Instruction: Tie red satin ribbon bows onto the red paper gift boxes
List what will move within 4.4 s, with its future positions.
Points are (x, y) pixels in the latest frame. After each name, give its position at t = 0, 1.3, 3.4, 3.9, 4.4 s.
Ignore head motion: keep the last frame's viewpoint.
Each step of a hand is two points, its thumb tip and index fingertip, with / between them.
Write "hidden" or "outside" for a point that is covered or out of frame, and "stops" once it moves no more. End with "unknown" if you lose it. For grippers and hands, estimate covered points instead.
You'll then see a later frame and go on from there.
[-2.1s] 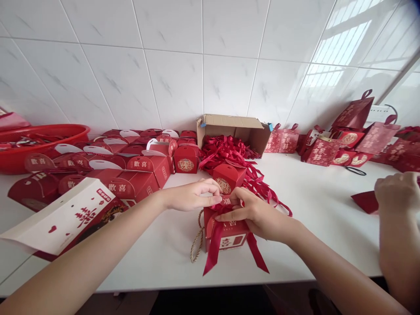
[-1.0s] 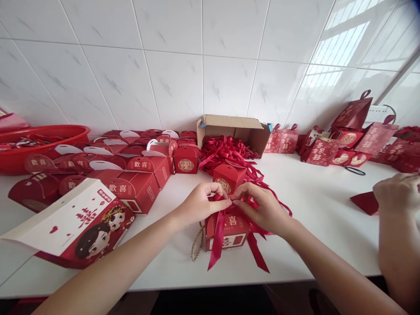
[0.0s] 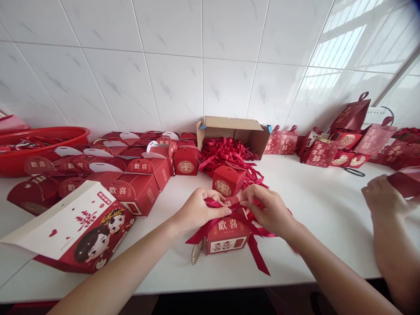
red gift box with bow and rope handle: (226, 230) (227, 231) (235, 230) (293, 181) (281, 193)
red candy packet with white label: hidden hidden hidden (54, 251) (0, 244)
left hand: (236, 211)/(220, 215) (235, 209)/(230, 212) (89, 281)/(48, 276) (72, 257)/(44, 251) outside
right hand: (245, 201)/(252, 206) (245, 201)/(248, 207) (252, 240)/(254, 200) (296, 184)/(315, 169) (288, 182)/(314, 166)

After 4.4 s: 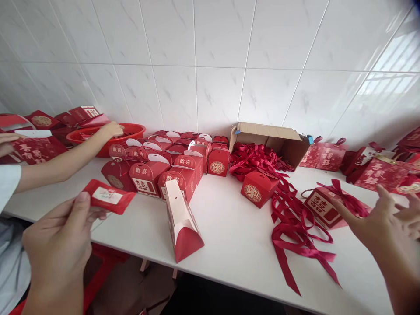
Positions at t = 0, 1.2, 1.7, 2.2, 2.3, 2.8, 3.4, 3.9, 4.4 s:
red and white cartoon couple box: (182, 222) (182, 222) (182, 222) (182, 222) (182, 222) (182, 222) (245, 230) (264, 225) (273, 232)
red candy packet with white label: (108, 197) (259, 229) (261, 229) (290, 205) hidden hidden hidden hidden hidden
left hand: (95, 200)/(93, 198) (236, 249)/(235, 217) (243, 249)/(236, 225) (206, 265)/(200, 258) (198, 259)/(184, 252) (170, 213)/(157, 199) (218, 229)/(210, 205) (234, 228)/(246, 212) (239, 240)/(251, 234)
right hand: (331, 197)/(371, 185) (267, 246)/(278, 221) unknown

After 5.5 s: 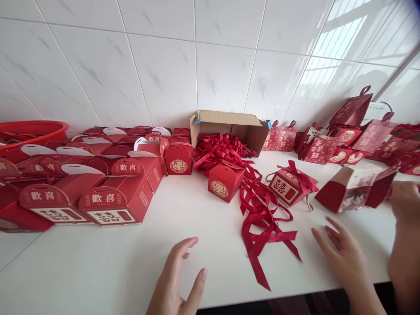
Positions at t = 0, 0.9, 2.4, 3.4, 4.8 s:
loose red satin ribbon: (264, 223) (229, 225) (227, 233) (230, 228) (230, 232)
left hand: (198, 268)/(195, 242) (207, 271)/(212, 246) (208, 267)/(213, 248) (208, 268)/(213, 250) (208, 270)/(213, 251)
right hand: (309, 230)/(314, 218) (222, 270)/(207, 263) (281, 234)/(273, 226) unknown

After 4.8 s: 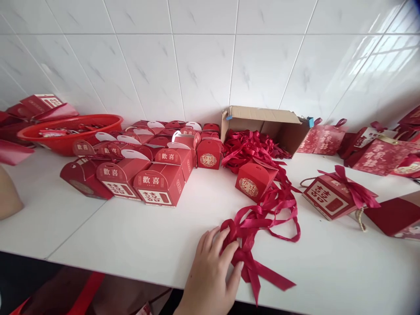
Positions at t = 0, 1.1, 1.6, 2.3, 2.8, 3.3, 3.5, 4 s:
red candy packet with white label: hidden hidden hidden (271, 267) (251, 254) (256, 260) (253, 257) (254, 257)
loose red satin ribbon: (257, 229) (240, 211) stops
left hand: (235, 260)/(240, 244) (209, 218)/(207, 197) (233, 247)/(239, 237) (267, 276)/(267, 259) (253, 252)/(256, 258) (260, 260)/(260, 257) (258, 256)/(260, 251) (257, 259)/(254, 263)

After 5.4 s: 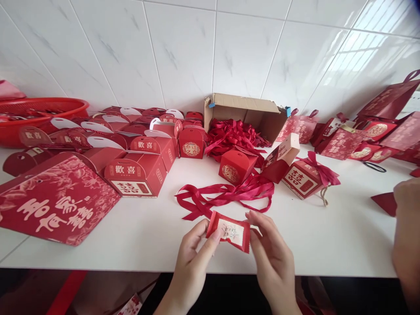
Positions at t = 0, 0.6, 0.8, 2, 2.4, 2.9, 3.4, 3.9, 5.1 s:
red candy packet with white label: (229, 232) (233, 235) (240, 225) (245, 235) (245, 233) (246, 233) (243, 226) (243, 234) (248, 234)
left hand: (225, 229)/(223, 244) (227, 213)/(225, 232) (231, 220)/(231, 238) (219, 236)/(228, 239) (212, 237)/(232, 244) (216, 244)/(228, 225) (227, 228)/(229, 264) (224, 239)/(219, 280) (228, 250)/(230, 273)
right hand: (254, 234)/(249, 217) (236, 238)/(234, 218) (241, 229)/(240, 214) (280, 245)/(248, 235) (264, 235)/(248, 246) (267, 237)/(256, 257) (266, 238)/(258, 266) (265, 241)/(272, 282) (266, 240)/(256, 256)

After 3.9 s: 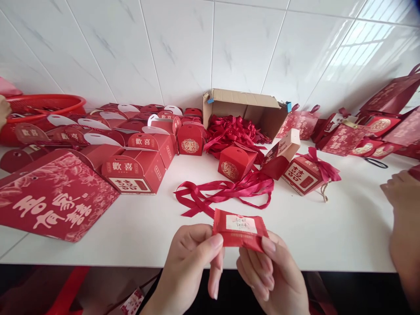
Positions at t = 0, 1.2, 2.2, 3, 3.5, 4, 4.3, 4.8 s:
red candy packet with white label: (240, 230) (245, 230) (233, 233) (228, 240) (223, 217) (223, 222) (223, 223) (223, 239)
left hand: (221, 235)/(216, 275) (225, 246)/(227, 269) (221, 219)/(218, 238) (215, 230)/(214, 248) (205, 221)/(213, 229) (204, 213)/(205, 245) (208, 207)/(207, 238) (221, 205)/(220, 228)
right hand: (262, 237)/(269, 277) (264, 236)/(253, 252) (233, 242)/(246, 223) (238, 230)/(235, 236) (225, 243)/(236, 211) (226, 245)/(227, 225) (224, 247)/(226, 235) (224, 256)/(217, 249)

